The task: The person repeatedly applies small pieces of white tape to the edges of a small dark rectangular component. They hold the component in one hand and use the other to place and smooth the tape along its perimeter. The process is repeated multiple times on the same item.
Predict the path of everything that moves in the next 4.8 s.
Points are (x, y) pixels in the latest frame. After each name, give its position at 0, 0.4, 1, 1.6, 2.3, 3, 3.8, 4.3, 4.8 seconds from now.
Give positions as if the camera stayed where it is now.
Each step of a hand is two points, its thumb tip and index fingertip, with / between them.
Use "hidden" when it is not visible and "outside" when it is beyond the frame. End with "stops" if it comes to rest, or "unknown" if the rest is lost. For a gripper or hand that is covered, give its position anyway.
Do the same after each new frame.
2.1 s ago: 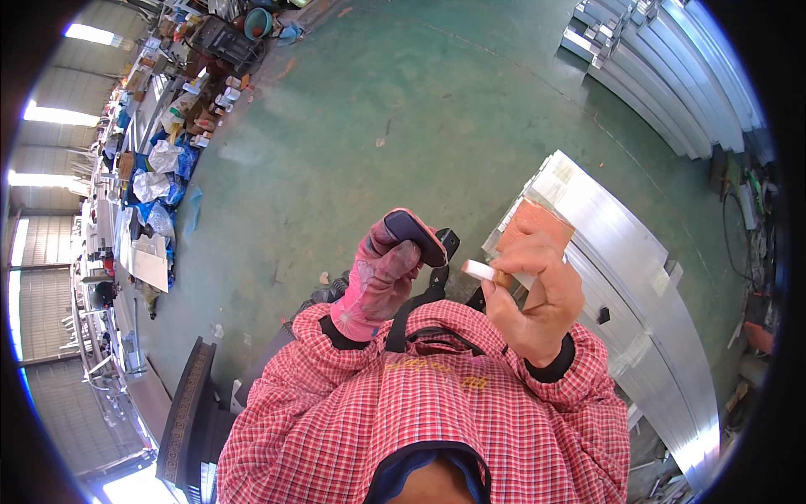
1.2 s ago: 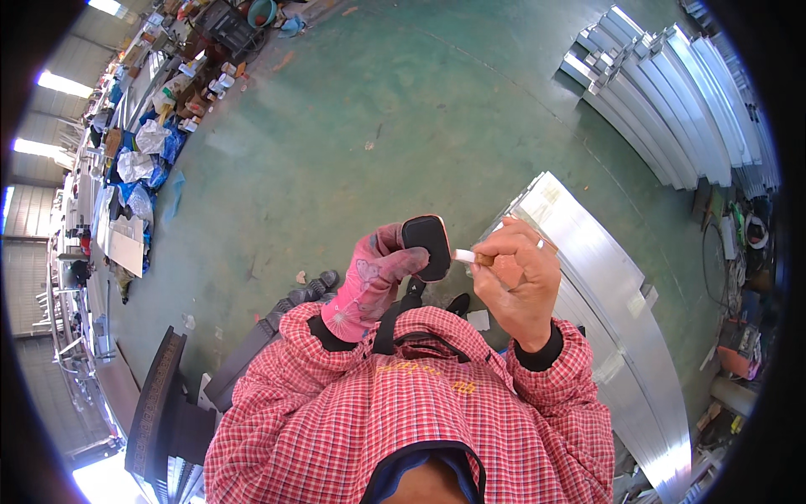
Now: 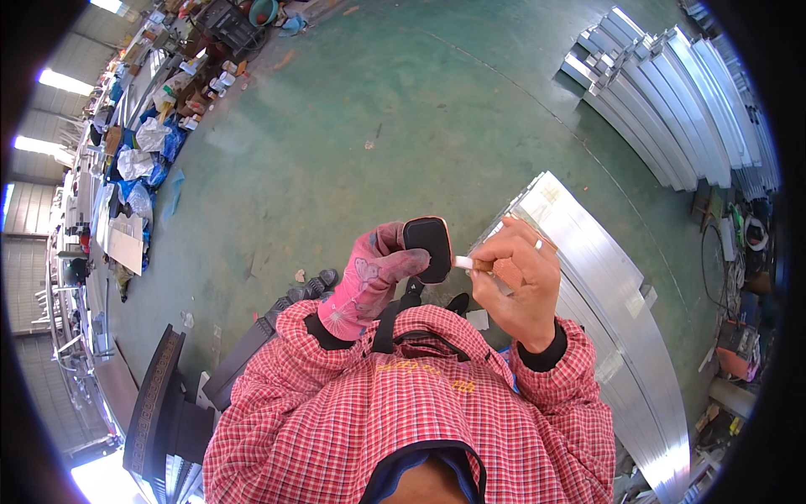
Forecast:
black metal bracket with copper-colored edges: (428, 248) (430, 245) (427, 235) (428, 234) (430, 234) (430, 237) (428, 240) (424, 233) (412, 227)
small white applicator with brown grip: (470, 263) (473, 256) (471, 259) (468, 248) (466, 260) (471, 264) (470, 267) (534, 235) (538, 268)
left hand: (421, 257)/(433, 239) (423, 252)/(434, 233) (415, 243)/(432, 223) (417, 242)/(432, 221) (417, 242)/(434, 218) (424, 240)/(433, 232) (422, 244)/(432, 237) (417, 239)/(423, 224) (405, 231)/(411, 225)
right hand: (480, 267)/(483, 263) (481, 262)/(487, 256) (477, 265)/(484, 257) (475, 257)/(484, 251) (474, 266)/(480, 260) (479, 270)/(481, 262) (478, 274)/(480, 266) (533, 243)/(538, 232) (536, 269)/(540, 267)

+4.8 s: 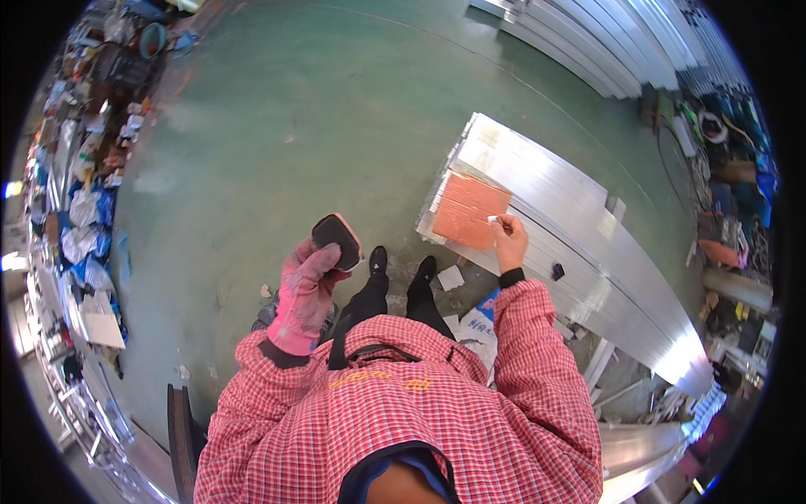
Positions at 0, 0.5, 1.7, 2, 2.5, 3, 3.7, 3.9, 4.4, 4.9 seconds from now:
black metal bracket with copper-colored edges: (339, 239) (333, 225) (384, 261) (370, 281) (358, 289) (352, 275) (362, 318) (374, 345) (368, 347) (351, 306)
small white applicator with brown grip: (495, 220) (483, 228) (456, 227) (410, 246) (395, 264) (404, 284) (452, 321) (465, 344) (449, 335) (411, 290)
left hand: (332, 248)/(339, 236) (328, 230)/(332, 223) (377, 275)/(383, 249) (366, 295)/(373, 277) (352, 301)/(363, 284) (340, 286)/(349, 263) (365, 334)/(350, 311) (376, 347)/(353, 335) (377, 363)/(358, 346) (364, 326)/(350, 298)
right hand: (492, 222)/(497, 219) (482, 231)/(487, 227) (458, 236)/(455, 218) (415, 257)/(410, 239) (398, 273)/(394, 260) (410, 292)/(402, 279) (462, 320)/(446, 313) (477, 342)/(463, 337) (459, 335)/(439, 326) (421, 294)/(411, 278)

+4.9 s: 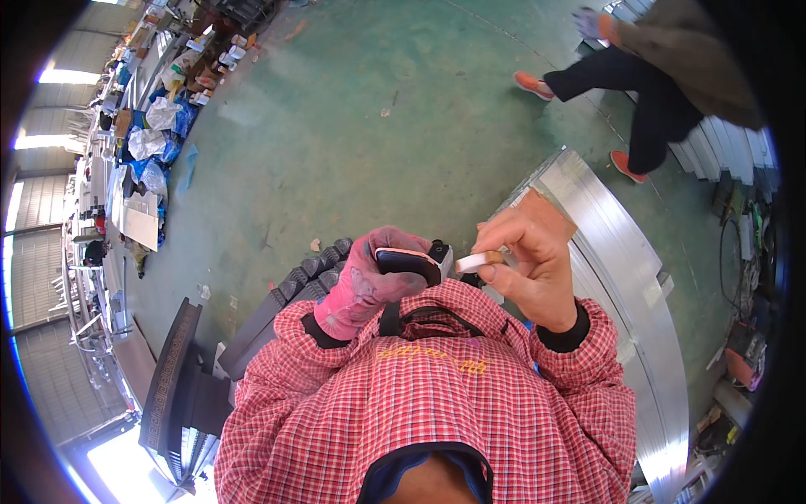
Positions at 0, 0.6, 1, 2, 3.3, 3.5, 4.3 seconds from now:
black metal bracket with copper-colored edges: (412, 265) (412, 271) (416, 270) (422, 271) (427, 260) (433, 255) (426, 238)
small white applicator with brown grip: (476, 262) (464, 266) (468, 267) (468, 280) (478, 259) (480, 255) (536, 215)
left hand: (417, 286)/(413, 257) (421, 292)/(415, 268) (419, 295)/(423, 269) (424, 295)/(438, 268) (423, 281)/(439, 257) (430, 276)/(442, 251) (417, 253)/(433, 231)
right hand: (483, 269)/(480, 251) (475, 275)/(467, 257) (481, 273)/(470, 257) (482, 286)/(469, 271) (487, 268)/(482, 250) (484, 265)/(483, 245) (537, 222)/(540, 210)

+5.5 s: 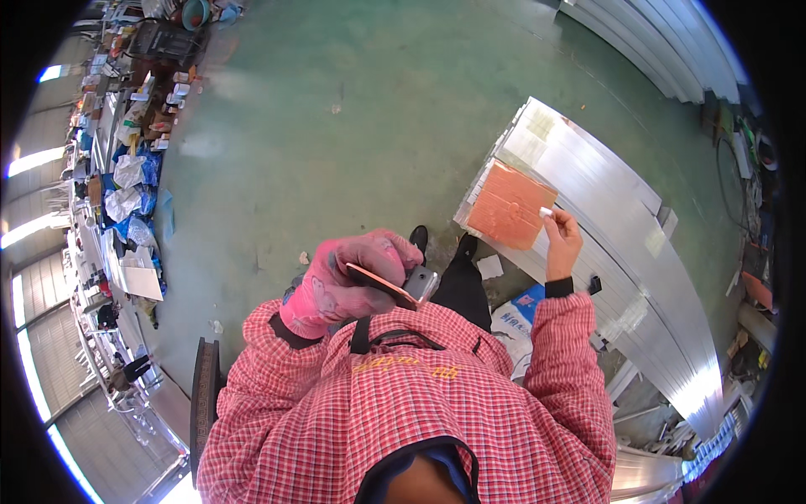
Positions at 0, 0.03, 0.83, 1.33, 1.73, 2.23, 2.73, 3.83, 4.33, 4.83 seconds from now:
black metal bracket with copper-colored edges: (397, 287) (395, 289) (367, 312) (354, 329) (358, 353) (362, 361) (365, 356) (280, 357) (319, 267) (347, 245)
small white applicator with brown grip: (547, 213) (550, 213) (433, 339) (409, 362) (415, 367) (423, 369) (424, 370) (464, 353) (541, 199) (517, 218)
left hand: (387, 304)/(386, 285) (387, 307)/(385, 289) (356, 339)/(366, 316) (351, 351)/(352, 331) (356, 350)/(341, 350) (360, 349)/(347, 357) (370, 363)/(351, 359) (306, 325)/(297, 335) (296, 299)/(311, 263) (329, 267)/(345, 230)
right hand: (546, 219)/(550, 214) (550, 220)/(554, 213) (443, 340)/(442, 346) (421, 358)/(415, 371) (428, 361)/(422, 376) (440, 364)/(429, 376) (443, 366)/(430, 375) (469, 351)/(472, 359) (541, 203)/(546, 200) (515, 219)/(519, 217)

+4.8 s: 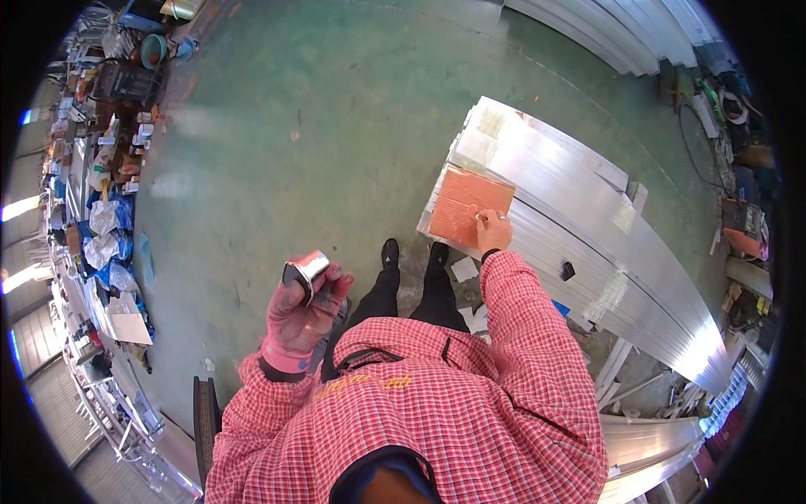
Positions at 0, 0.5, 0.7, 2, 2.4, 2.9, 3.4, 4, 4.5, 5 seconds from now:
black metal bracket with copper-colored edges: (306, 271) (317, 272) (320, 281) (336, 309) (343, 307) (347, 305) (349, 305) (346, 306) stops
small white applicator with brown grip: (480, 218) (480, 219) (491, 214) (386, 320) (391, 315) (390, 317) (389, 320) (387, 325) (385, 333) (383, 338)
left hand: (292, 293)/(303, 257) (300, 293)/(311, 261) (298, 300)/(315, 264) (329, 327)/(347, 292) (344, 326)/(354, 297) (349, 323)/(355, 292) (352, 323)/(355, 295) (349, 326)/(353, 295) stops
right hand: (478, 220)/(482, 217) (480, 219)/(483, 217) (489, 214)/(492, 212) (397, 320)/(391, 321) (407, 314)/(398, 318) (406, 319)/(397, 322) (407, 318)/(396, 325) (404, 322)/(396, 330) (401, 331)/(394, 338) (398, 334)/(391, 345)

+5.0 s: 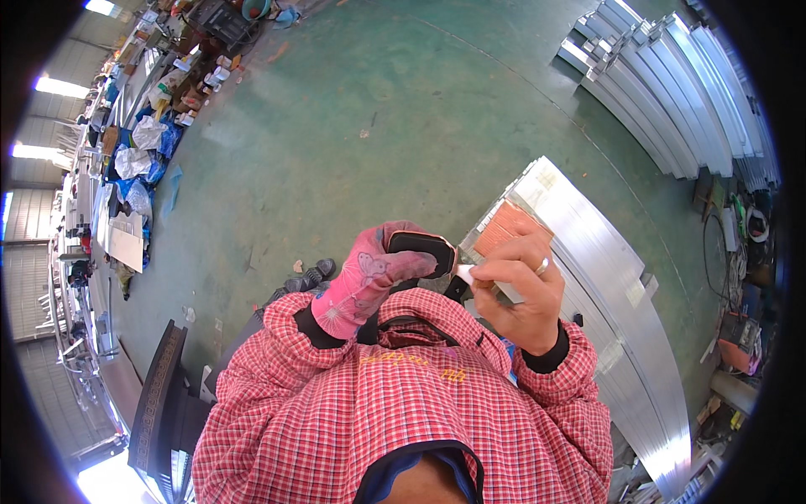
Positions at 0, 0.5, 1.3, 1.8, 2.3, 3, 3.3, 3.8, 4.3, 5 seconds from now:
black metal bracket with copper-colored edges: (426, 252) (425, 252) (432, 250) (417, 236) (401, 237) (424, 229) (433, 229) (431, 240) (430, 247) (429, 248)
small white applicator with brown grip: (469, 273) (469, 272) (473, 259) (546, 235) (512, 258) (532, 240) (511, 246) (490, 251) (498, 249) (492, 255)
left hand: (426, 265)/(431, 246) (425, 265)/(429, 244) (434, 263)/(437, 245) (415, 248)/(426, 227) (396, 245)/(400, 228) (422, 239)/(428, 225) (427, 238)/(440, 221) (421, 248)/(429, 232) (413, 258)/(430, 237) (413, 261)/(433, 239)
right hand: (477, 278)/(480, 275) (479, 277)/(482, 273) (486, 265)/(487, 261) (545, 239)/(549, 235) (511, 260)/(515, 258) (528, 244)/(533, 238) (511, 255)/(518, 241) (494, 259)/(499, 248) (497, 253)/(502, 243) (490, 259)/(498, 249)

